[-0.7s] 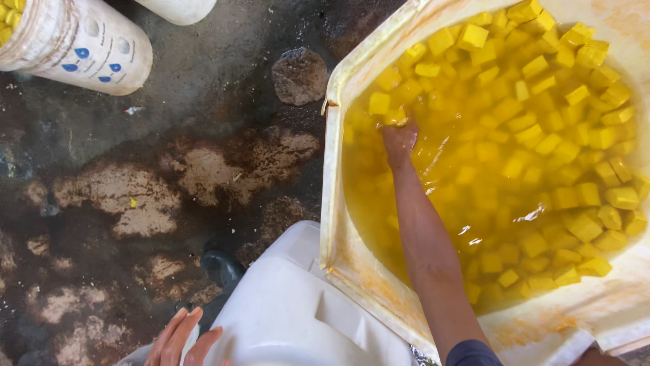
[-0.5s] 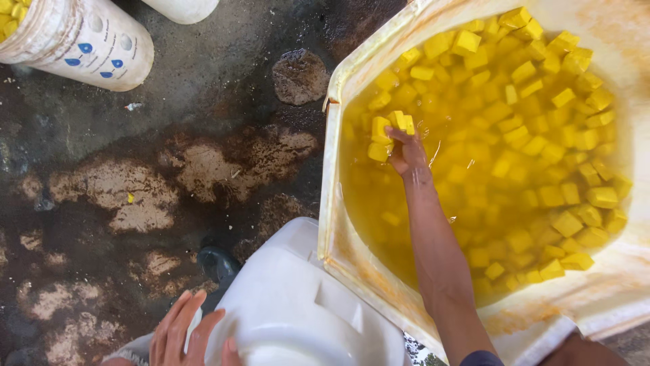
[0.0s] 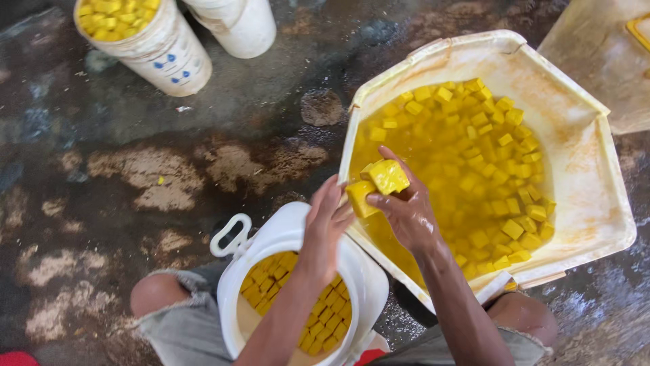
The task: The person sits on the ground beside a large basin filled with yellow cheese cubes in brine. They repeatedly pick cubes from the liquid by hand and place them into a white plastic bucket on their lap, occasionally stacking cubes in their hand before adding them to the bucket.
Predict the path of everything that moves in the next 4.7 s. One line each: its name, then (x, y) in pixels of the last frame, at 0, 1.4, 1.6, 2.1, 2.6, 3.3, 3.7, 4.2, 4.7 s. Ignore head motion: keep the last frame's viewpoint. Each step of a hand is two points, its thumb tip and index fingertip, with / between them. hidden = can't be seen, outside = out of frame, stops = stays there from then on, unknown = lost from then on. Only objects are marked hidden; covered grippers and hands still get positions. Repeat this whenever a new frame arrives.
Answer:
bunch of yellow cheese cubes: (376, 186) (270, 261) (269, 257) (290, 260) hidden hidden hidden hidden hidden
white plastic bucket with loop handle: (302, 285) (302, 285) (302, 285) (302, 285) (305, 279) (315, 284) (311, 287) (301, 309) (300, 307)
left hand: (329, 196)/(335, 179) (225, 247)/(263, 233) (215, 245)/(257, 227) (194, 278)/(233, 242) (227, 252)/(227, 238) (249, 257)/(238, 245) (249, 263)/(236, 249) (249, 271)/(238, 258) (239, 284)/(232, 270)
right hand: (371, 198)/(380, 152) (259, 282)/(253, 246) (257, 277)/(259, 232) (277, 290)/(289, 233) (304, 240)/(300, 223) (287, 236)/(288, 223) (284, 249)/(285, 232) (378, 202)/(373, 189) (361, 218)/(360, 203)

